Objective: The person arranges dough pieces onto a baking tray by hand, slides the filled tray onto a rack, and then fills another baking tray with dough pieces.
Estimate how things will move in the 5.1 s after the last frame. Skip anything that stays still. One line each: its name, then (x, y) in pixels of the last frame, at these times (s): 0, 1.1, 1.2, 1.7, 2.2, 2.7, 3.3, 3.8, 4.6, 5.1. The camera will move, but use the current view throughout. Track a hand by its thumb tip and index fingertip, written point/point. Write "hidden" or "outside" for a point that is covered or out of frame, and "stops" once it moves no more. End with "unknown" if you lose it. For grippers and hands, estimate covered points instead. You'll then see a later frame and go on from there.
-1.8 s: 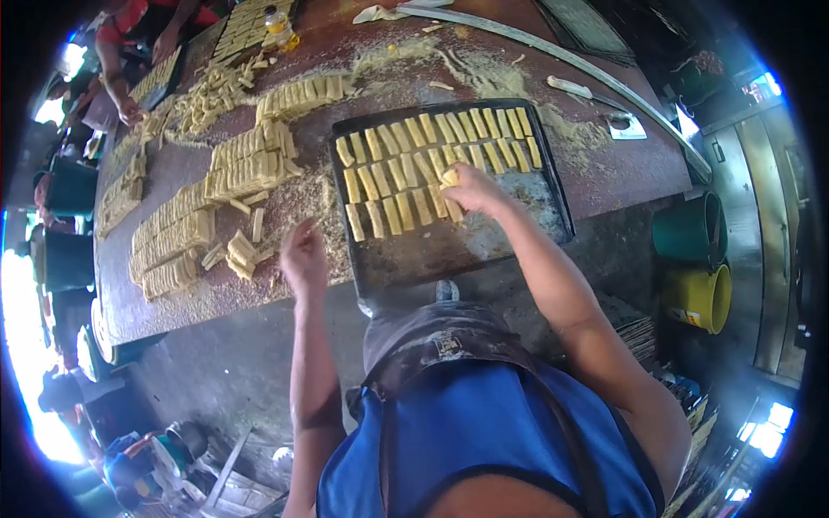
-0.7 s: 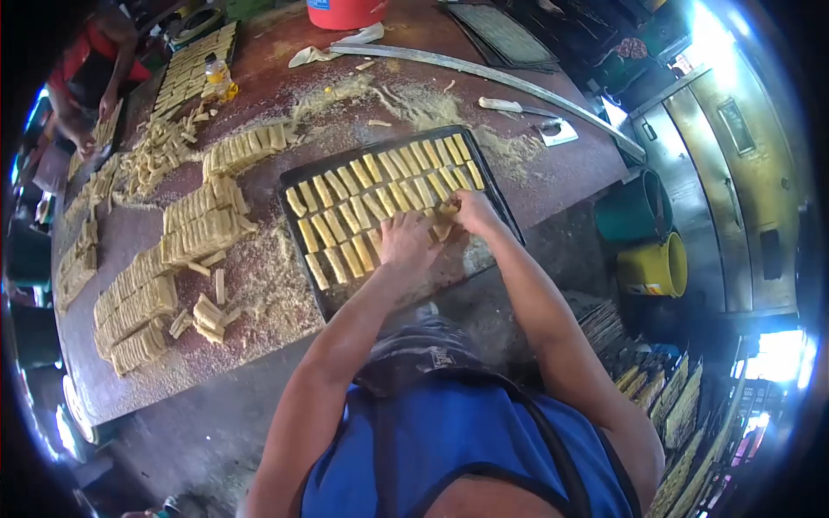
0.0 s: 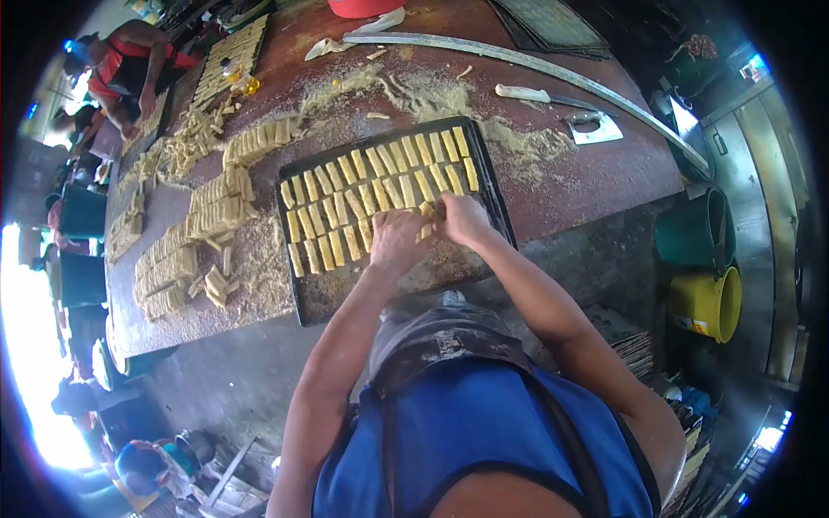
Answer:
handful of dough sticks: (426, 220) (350, 239) (350, 239) hidden hidden hidden hidden hidden hidden hidden
dough stick: (227, 260) (227, 260) (224, 268) (277, 217) (445, 217) hidden hidden hidden hidden hidden
handful of dough sticks: hidden hidden hidden hidden hidden (218, 283) (218, 283) (214, 282) (316, 295) (339, 293)
left hand: (432, 243)/(427, 222) (204, 282)/(199, 279) (210, 283)/(206, 278) (197, 268)/(193, 260) (431, 218)/(431, 210) (462, 236)/(459, 212) (209, 288)/(201, 281) (209, 298)/(205, 293) (299, 301)/(296, 289) (334, 315)/(324, 292)
right hand: (436, 220)/(444, 207) (232, 254)/(229, 253) (222, 257)/(216, 260) (288, 223)/(297, 215) (475, 207)/(482, 199) (480, 210)/(485, 204) (282, 237)/(287, 223) (215, 289)/(214, 273) (320, 293)/(331, 278) (342, 283)/(354, 279)

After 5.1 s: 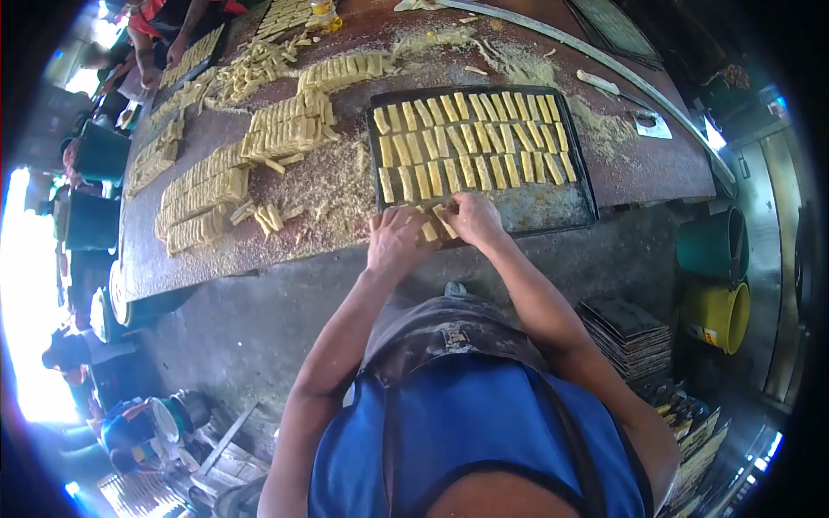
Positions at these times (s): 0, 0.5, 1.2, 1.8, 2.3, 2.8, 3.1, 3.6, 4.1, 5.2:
handful of dough sticks: (434, 224) (414, 219) stops
handful of dough sticks: (268, 219) (268, 219) (267, 211) (463, 208) (476, 213) (464, 214) stops
handful of dough sticks: hidden hidden hidden hidden hidden (291, 213) (291, 213) (269, 195) (328, 184) (488, 178)
left hand: (432, 243)/(425, 217) (306, 212)/(297, 200) (244, 216)/(240, 212) (454, 214)/(451, 208) (473, 232)/(466, 209) (403, 212)/(395, 193) (248, 219)/(242, 202) (238, 218)/(236, 214) (310, 188)/(315, 186) (335, 155)/(336, 155)
right hand: (441, 212)/(451, 211) (407, 178)/(409, 172) (272, 211)/(277, 202) (473, 215)/(476, 206) (488, 215)/(492, 210) (449, 175)/(451, 164) (289, 198)/(292, 195) (267, 199)/(269, 192) (321, 189)/(324, 181) (473, 170)/(480, 171)

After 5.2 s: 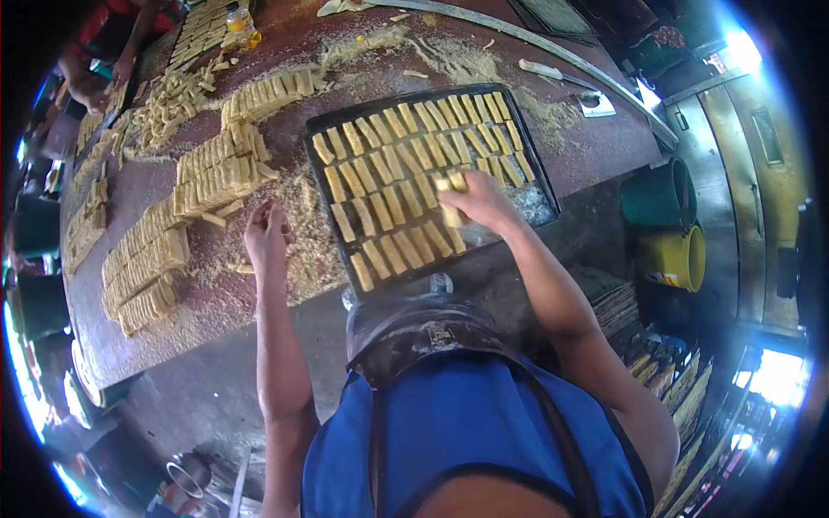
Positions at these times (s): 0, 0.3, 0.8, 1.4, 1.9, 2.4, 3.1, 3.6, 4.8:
handful of dough sticks: (451, 197) (466, 223) (479, 218) hidden hidden hidden hidden hidden hidden
dough stick: (212, 219) (212, 219) (212, 219) (212, 219) (212, 219) (207, 221) (484, 170) (493, 218) (506, 217)
left hand: (282, 201)/(281, 199) (443, 229)/(426, 222) (454, 225)/(435, 211) (417, 197)/(417, 190) (256, 270)/(249, 269) (238, 274)/(229, 268) (240, 218)/(233, 210) (249, 238)/(250, 216) (502, 232)/(494, 209)
right hand: (438, 194)/(444, 192) (469, 223)/(476, 219) (482, 219)/(487, 211) (426, 222)/(438, 208) (351, 230)/(342, 224) (211, 229)/(213, 214) (484, 170)/(487, 165) (492, 213)/(499, 210) (506, 211)/(511, 206)

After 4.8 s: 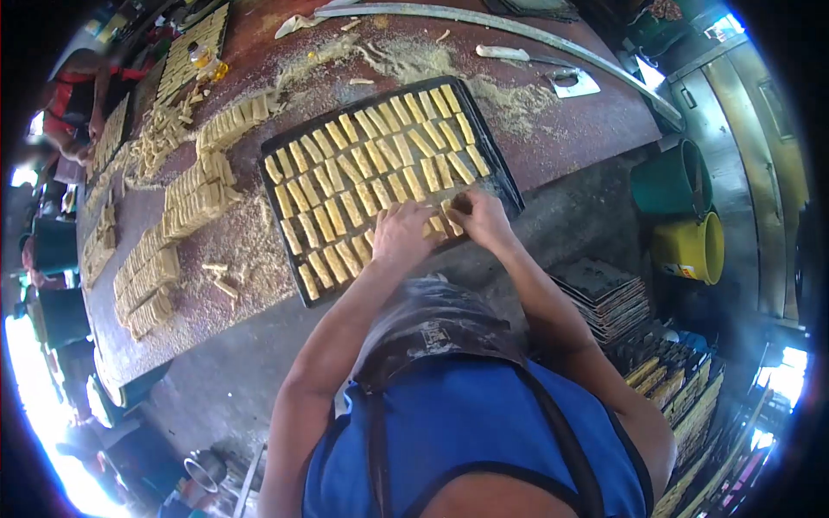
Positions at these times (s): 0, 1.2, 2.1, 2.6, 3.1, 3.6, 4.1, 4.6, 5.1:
black baking tray with rows of dough: (386, 188) (386, 188) (386, 188) (386, 188) (386, 188) (386, 188) (384, 187) (385, 189) (433, 227)
left hand: (442, 235)/(432, 211) (172, 229)/(162, 211) (154, 217)/(152, 211) (354, 192)/(353, 181) (480, 213)/(477, 195) (348, 187)/(336, 177) (280, 234)/(278, 234) (271, 232)/(277, 232) (316, 194)/(341, 200)
right hand: (450, 211)/(458, 205) (200, 203)/(210, 186) (186, 199)/(195, 185) (456, 206)/(451, 189) (501, 187)/(499, 170) (496, 193)/(497, 179) (516, 209)/(527, 212) (524, 209)/(520, 208) (534, 369)/(536, 349)

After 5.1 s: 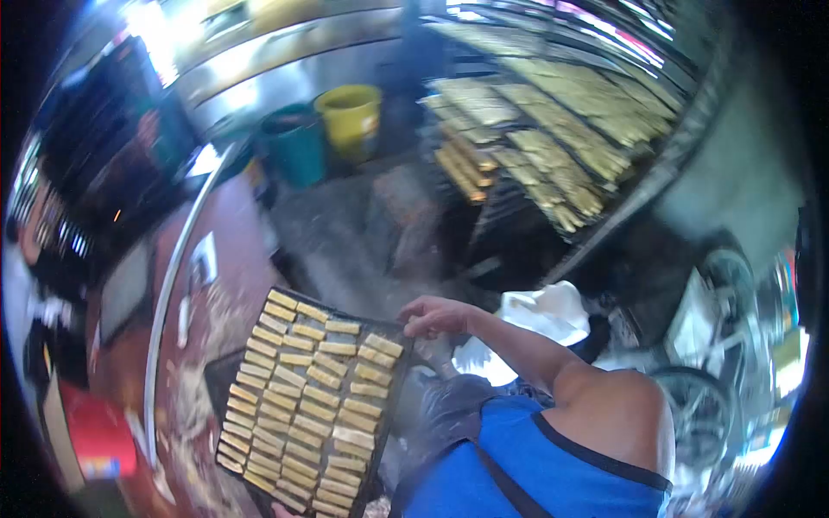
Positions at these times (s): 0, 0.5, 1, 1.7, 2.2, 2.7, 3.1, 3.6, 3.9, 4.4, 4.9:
black baking tray with rows of dough: (308, 408) (343, 386) (410, 186) (531, 27) (671, 15) (654, 38) hidden hidden hidden hidden hidden
single dough stick: hidden (578, 388) (792, 312) (785, 217) (777, 268) (674, 375) (511, 353) (318, 454) (271, 506) (272, 498) (270, 513)
left hand: (272, 488)/(283, 472) (216, 449)/(231, 432) (94, 326)/(117, 298) (278, 77)/(310, 71) outside/(490, 11) (585, 2)/(564, 15) (275, 249)/(283, 224) outside unknown
right hand: (411, 330)/(401, 324) (569, 412)/(557, 373) unknown

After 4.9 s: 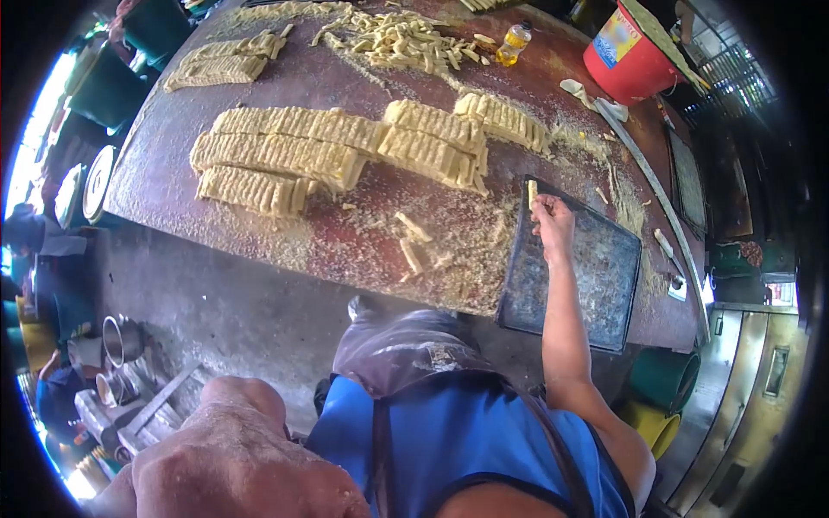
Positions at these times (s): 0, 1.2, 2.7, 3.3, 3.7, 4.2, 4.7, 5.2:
block of sliced dough: (254, 190) (254, 190) (262, 193) (413, 226) stops
handful of dough sticks: (413, 242) (403, 252) (311, 192) (480, 218) (476, 219) (541, 214) (561, 201) (569, 204)
left hand: outside (51, 217)/(65, 248) (232, 204)/(224, 176) (375, 248)/(349, 213) (283, 237)/(278, 214) (348, 186)/(346, 168) (553, 194)/(551, 178) (553, 218)/(560, 202)
right hand: (532, 201)/(535, 198) (403, 263)/(415, 251) (285, 208)/(315, 203) (465, 232)/(474, 218) (461, 228)/(482, 213) (531, 214)/(543, 205) (561, 201)/(572, 195) (569, 205)/(580, 204)

